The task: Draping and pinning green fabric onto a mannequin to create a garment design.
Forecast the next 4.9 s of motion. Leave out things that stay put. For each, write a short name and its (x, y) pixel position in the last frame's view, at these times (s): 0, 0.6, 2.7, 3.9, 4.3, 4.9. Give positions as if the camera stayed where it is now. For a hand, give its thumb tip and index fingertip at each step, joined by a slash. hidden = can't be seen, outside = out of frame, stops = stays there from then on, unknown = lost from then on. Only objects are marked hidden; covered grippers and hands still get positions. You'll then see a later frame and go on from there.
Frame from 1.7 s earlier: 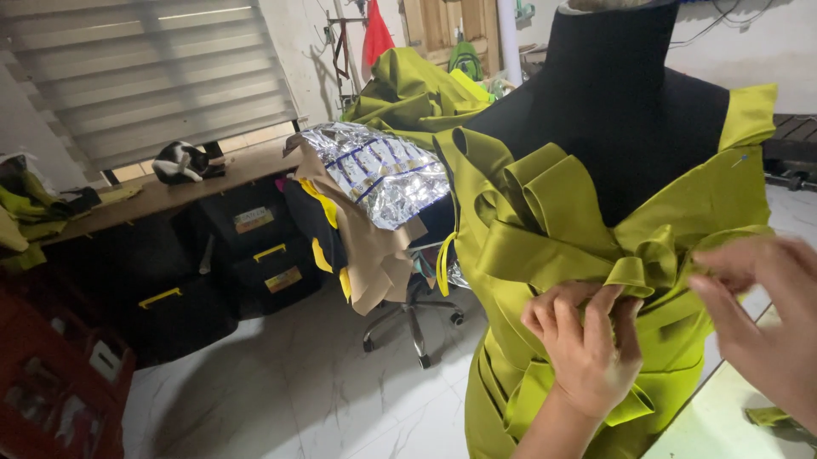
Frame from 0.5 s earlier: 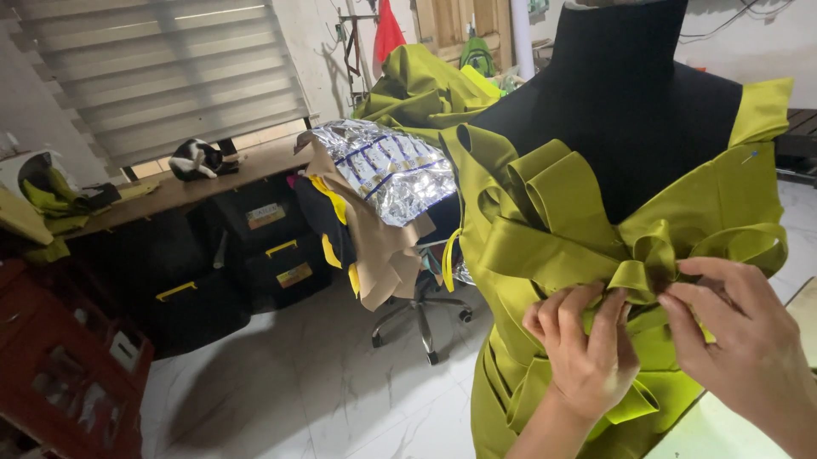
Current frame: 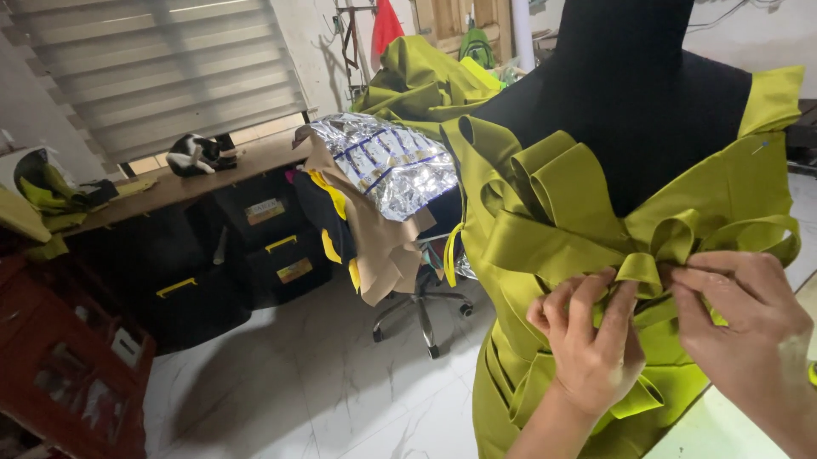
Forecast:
left hand: (611, 309)/(632, 282) (623, 300)/(608, 308) unknown
right hand: (677, 277)/(676, 267) (667, 320)/(661, 303) (670, 334)/(643, 285) (665, 310)/(635, 278) (664, 313)/(631, 285) (669, 316)/(630, 284)

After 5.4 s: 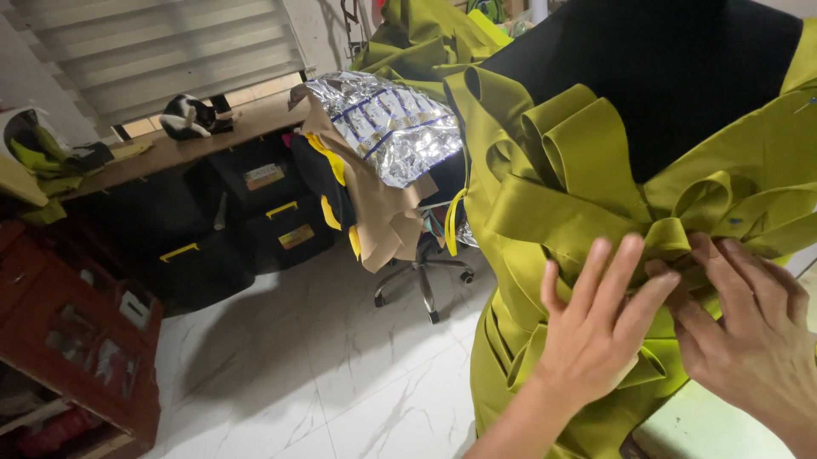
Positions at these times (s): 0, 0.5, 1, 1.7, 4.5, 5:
small green fabric loop strip: (665, 238) (659, 291) (652, 361) (764, 448) outside outside
left hand: (624, 290)/(666, 268) (636, 285)/(700, 238) (612, 325)/(636, 305) (718, 403)/(711, 400) (647, 303)/(657, 280) (681, 277)/(684, 284)
right hand: (696, 292)/(668, 278) (693, 297)/(683, 284) (686, 296)/(682, 274) (713, 315)/(679, 266) unknown

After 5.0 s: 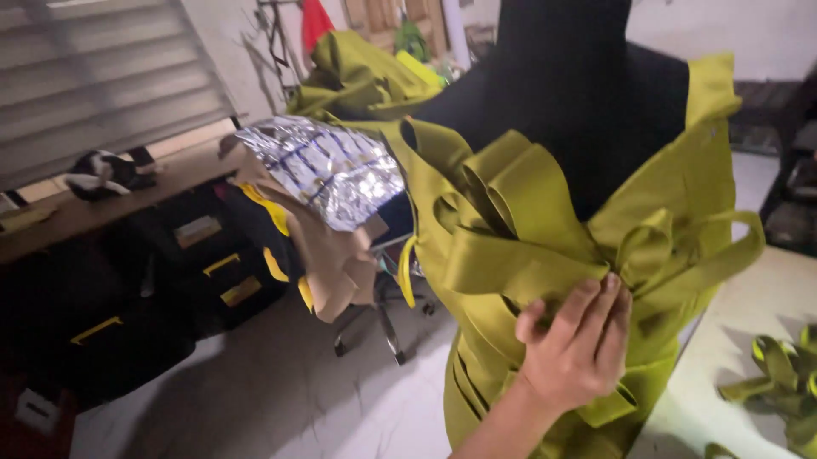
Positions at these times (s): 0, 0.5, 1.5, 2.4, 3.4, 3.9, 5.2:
sewing needle with thread: hidden (696, 338) (635, 250) (629, 253) (631, 260) (625, 261) (626, 276)
left hand: (624, 296)/(627, 302) (615, 313)/(635, 278) (632, 298)/(635, 286) (624, 300)/(621, 309) (612, 307)/(623, 296) (606, 310)/(621, 293) (605, 305)/(613, 299)

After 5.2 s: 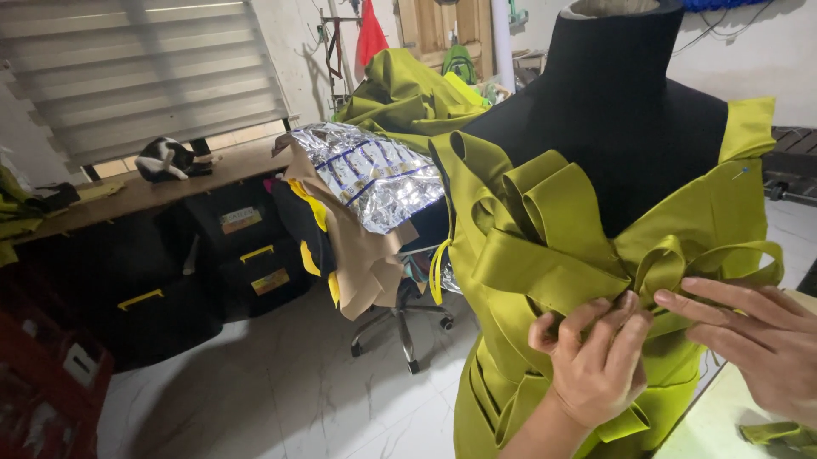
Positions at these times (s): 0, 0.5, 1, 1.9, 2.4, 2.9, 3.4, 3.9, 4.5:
sewing needle with thread: (655, 301) (703, 300) (675, 297) (705, 277) (694, 284) (688, 280) (706, 294) (648, 303) (652, 300)
right hand: (717, 331)/(693, 332) (738, 303)/(707, 301) (717, 325)/(691, 325) (719, 298)/(709, 290) (721, 287)/(701, 288) (712, 274)/(697, 285) (733, 316)/(709, 311) (695, 317)/(678, 316) (715, 320)/(682, 312)

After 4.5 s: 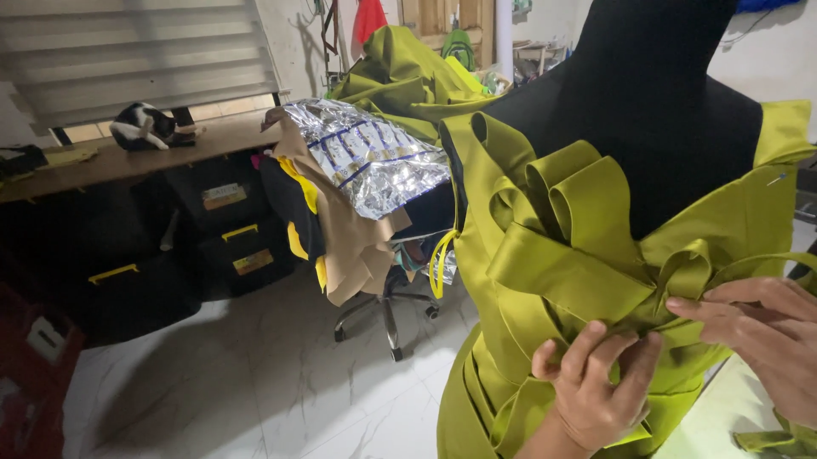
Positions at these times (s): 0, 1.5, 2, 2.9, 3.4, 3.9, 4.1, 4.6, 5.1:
sewing needle with thread: (665, 306) (663, 310) (646, 342) (665, 353) (671, 358) (682, 348) (684, 346) (687, 328) (692, 300)
left hand: (656, 342)/(659, 341) (643, 306)/(677, 291) (646, 316)/(647, 310) (659, 330)/(651, 330) (685, 321)/(676, 328) (689, 316)/(665, 336) (682, 319)/(670, 338) (685, 328)/(668, 340) (674, 317)/(670, 332)
right hand: (729, 330)/(697, 321) (709, 354)/(691, 342) (683, 389)/(670, 385) (683, 417)/(693, 385) (685, 415)/(676, 393) (709, 408)/(684, 376) (696, 398)/(695, 369) (726, 365)/(709, 360) (721, 302)/(695, 308)

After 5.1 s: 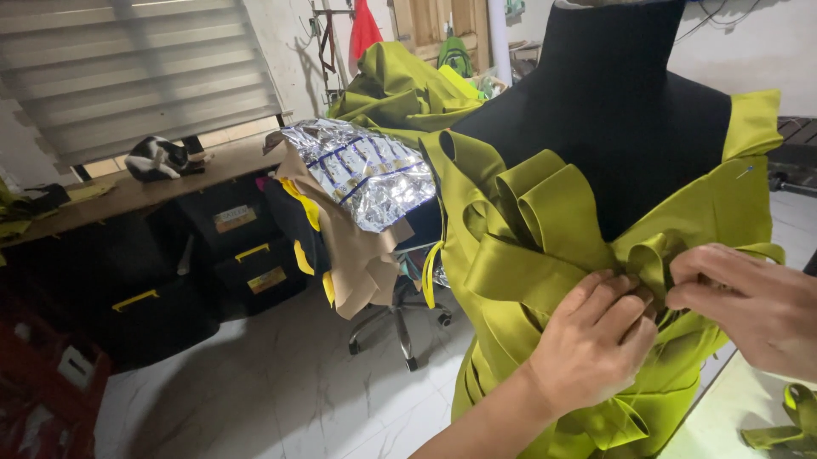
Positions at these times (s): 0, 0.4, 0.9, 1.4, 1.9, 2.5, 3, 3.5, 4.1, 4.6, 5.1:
sewing needle with thread: (668, 293) (675, 301) (667, 301) (666, 307) (663, 310) (651, 303) (682, 303) (714, 303) (677, 310) (678, 296) (663, 294)
left hand: (644, 311)/(640, 326) (641, 310)/(637, 323) (637, 305)/(638, 315) (641, 310)/(637, 317) (643, 314)/(642, 316) (636, 312)/(637, 319) (642, 308)/(638, 321) (637, 306)/(642, 307) (641, 306)/(637, 317) (650, 324)/(633, 335) (639, 322)/(638, 321)
right hand: (696, 294)/(672, 300) (706, 302)/(678, 302) (695, 313)/(676, 304) (674, 320)/(675, 311) (676, 312)/(677, 299) (663, 309)/(658, 306) unknown

